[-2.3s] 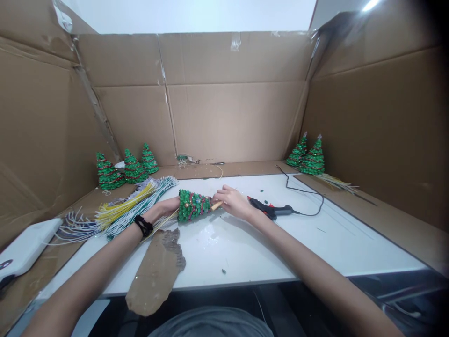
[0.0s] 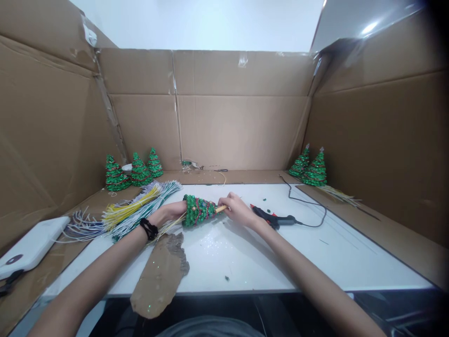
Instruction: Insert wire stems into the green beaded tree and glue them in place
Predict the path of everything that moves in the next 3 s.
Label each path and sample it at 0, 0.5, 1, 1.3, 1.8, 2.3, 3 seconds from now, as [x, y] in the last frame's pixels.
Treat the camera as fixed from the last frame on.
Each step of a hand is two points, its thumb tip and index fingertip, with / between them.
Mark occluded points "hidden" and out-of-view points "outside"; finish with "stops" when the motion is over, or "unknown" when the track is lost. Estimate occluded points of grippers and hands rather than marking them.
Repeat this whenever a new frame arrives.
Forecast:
right hand: [228, 207]/[221, 210] [220, 212]/[214, 205] [216, 216]/[210, 205] [217, 215]/[211, 205] [216, 217]/[210, 204] [220, 205]/[220, 210] [217, 206]/[219, 213]

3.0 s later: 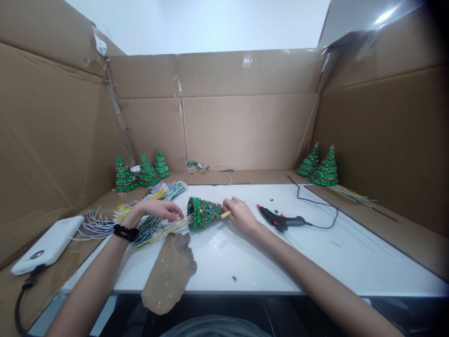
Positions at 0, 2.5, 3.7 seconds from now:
green beaded Christmas tree with wire stems: [203, 213] [209, 209] [210, 205]
black and red hot glue gun: [279, 221] [279, 221] [250, 207]
left hand: [177, 221]/[183, 222] [217, 207]/[220, 212] [215, 203]/[218, 205]
right hand: [223, 207]/[225, 213] [231, 203]/[225, 204] [247, 210]/[250, 211]

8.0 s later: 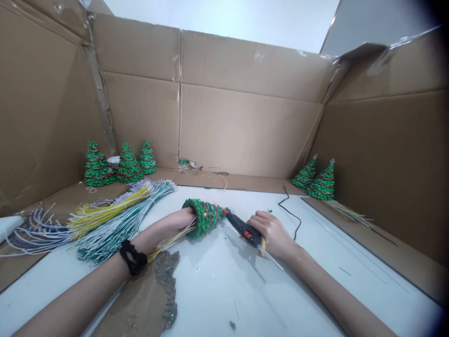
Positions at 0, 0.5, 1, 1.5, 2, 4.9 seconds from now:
green beaded Christmas tree with wire stems: hidden [204, 217] [204, 217] [204, 218] [197, 227] [190, 228]
black and red hot glue gun: [248, 233] [249, 233] [264, 217] [272, 230] stops
right hand: [242, 235]/[251, 234] [242, 234]/[251, 235] [254, 223]/[262, 222] [242, 205]/[236, 207] [220, 221]/[233, 233] [213, 236]/[204, 228]

